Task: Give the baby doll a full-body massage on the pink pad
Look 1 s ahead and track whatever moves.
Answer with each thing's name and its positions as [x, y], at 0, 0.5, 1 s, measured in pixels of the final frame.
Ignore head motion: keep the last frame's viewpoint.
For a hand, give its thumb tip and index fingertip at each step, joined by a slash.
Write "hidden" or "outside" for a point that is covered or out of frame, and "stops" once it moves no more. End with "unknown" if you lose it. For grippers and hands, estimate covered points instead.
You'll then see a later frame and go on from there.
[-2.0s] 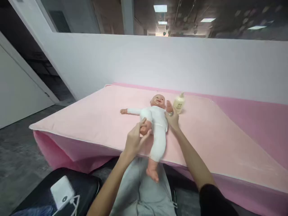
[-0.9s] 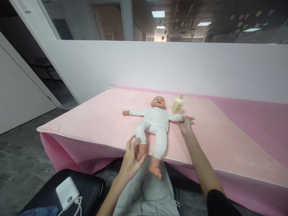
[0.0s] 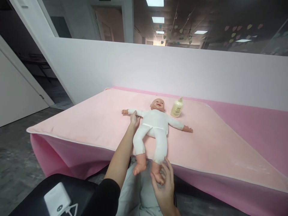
left hand: [136, 111]/[135, 109] [144, 116]/[148, 109] [142, 113]/[138, 106]
right hand: [156, 173]/[162, 162] [166, 124]/[168, 121] [176, 152]/[180, 144]

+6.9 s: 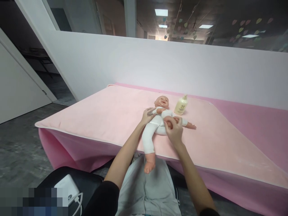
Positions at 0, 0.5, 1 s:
left hand: [155, 114]/[153, 107] [147, 110]/[145, 108] [146, 110]/[143, 109]
right hand: [167, 124]/[167, 122] [174, 160]/[175, 159] [185, 138]/[183, 138]

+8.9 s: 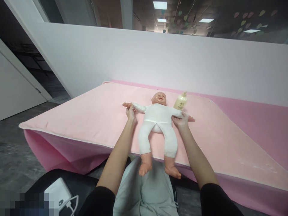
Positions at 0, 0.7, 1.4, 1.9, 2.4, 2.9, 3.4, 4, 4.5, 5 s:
left hand: [133, 105]/[132, 105] [133, 103]/[133, 105] [134, 105]/[133, 106] [135, 105]/[134, 108] [134, 105]/[134, 107] [135, 105]/[128, 103] [137, 105]/[135, 103] [144, 106]/[140, 102] [145, 108]/[141, 103] [128, 103]/[127, 104]
right hand: [181, 112]/[178, 111] [181, 112]/[178, 111] [181, 112]/[178, 111] [181, 112]/[178, 111] [181, 112]/[179, 110] [185, 112]/[185, 111] [186, 112]/[184, 110] [174, 113]/[175, 111] [172, 116]/[175, 114] [193, 113]/[192, 113]

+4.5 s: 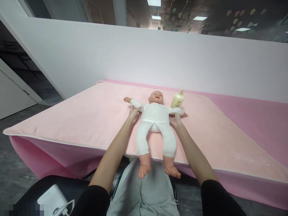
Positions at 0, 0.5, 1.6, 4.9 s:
left hand: [142, 107]/[138, 103] [124, 103]/[123, 104] [124, 103]/[123, 105] [126, 103]/[123, 107]
right hand: [169, 115]/[172, 113] [190, 111]/[189, 111] [190, 109]/[187, 111] [188, 109]/[187, 110]

